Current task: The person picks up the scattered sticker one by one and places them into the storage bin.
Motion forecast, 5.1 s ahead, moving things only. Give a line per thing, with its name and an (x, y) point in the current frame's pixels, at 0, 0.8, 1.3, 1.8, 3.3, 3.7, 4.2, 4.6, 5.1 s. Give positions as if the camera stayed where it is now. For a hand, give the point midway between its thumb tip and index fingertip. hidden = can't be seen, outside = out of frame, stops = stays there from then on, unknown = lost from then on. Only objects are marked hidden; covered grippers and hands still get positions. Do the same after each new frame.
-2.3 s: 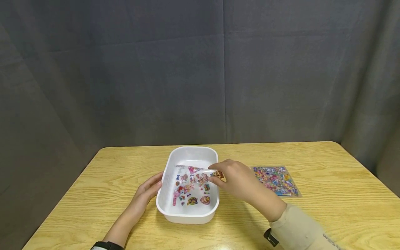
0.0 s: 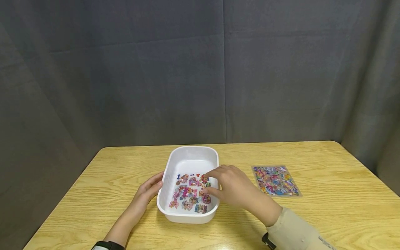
right hand: (205, 181) (214, 177) (221, 175) (228, 176) (249, 177) (251, 177) (255, 177) (260, 178) (265, 179)

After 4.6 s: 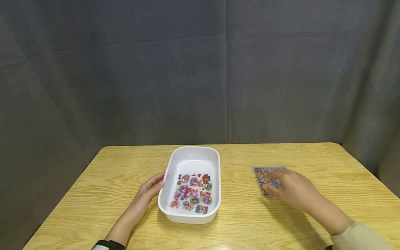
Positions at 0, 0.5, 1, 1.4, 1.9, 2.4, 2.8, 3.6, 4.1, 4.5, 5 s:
right hand: (261, 179) (266, 180) (272, 180) (277, 179) (281, 180) stops

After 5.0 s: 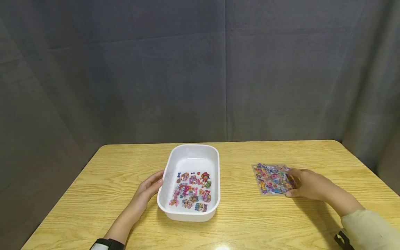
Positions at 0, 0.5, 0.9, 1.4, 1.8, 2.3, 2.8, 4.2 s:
clear sticker sheet with yellow, pink and blue figures: (276, 178) (275, 178) (275, 178) (275, 176) (274, 174) (270, 173) (265, 172) (245, 171)
right hand: (281, 179) (282, 182) (284, 181) (283, 178) (281, 176) (278, 174) (273, 173) (255, 169)

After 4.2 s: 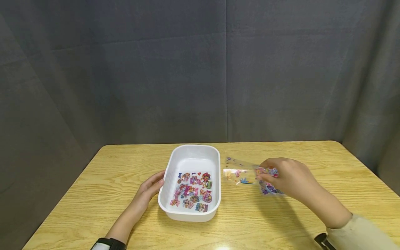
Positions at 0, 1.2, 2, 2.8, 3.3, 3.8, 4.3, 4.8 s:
clear sticker sheet with yellow, pink and blue figures: (246, 172) (226, 170) (209, 173) (197, 181) (195, 186) (194, 191) (192, 193) (195, 181)
right hand: (256, 170) (238, 169) (224, 169) (214, 176) (210, 179) (208, 182) (207, 185) (207, 185)

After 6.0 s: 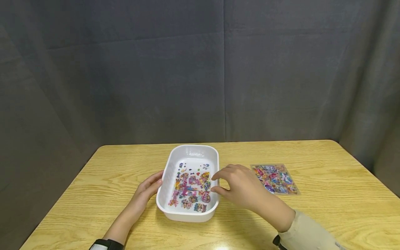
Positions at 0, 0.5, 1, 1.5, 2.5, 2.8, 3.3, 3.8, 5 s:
right hand: (213, 182) (221, 180) (228, 181) (232, 181) (244, 182) (249, 183) (252, 182) (256, 182) (264, 180)

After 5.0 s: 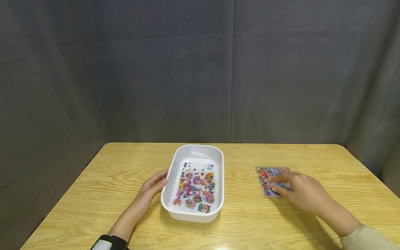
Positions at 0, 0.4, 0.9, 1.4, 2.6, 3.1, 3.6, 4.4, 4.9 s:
right hand: (269, 182) (272, 182) (276, 182) (281, 184) (285, 184) (286, 184) (286, 185) (288, 180) (288, 177)

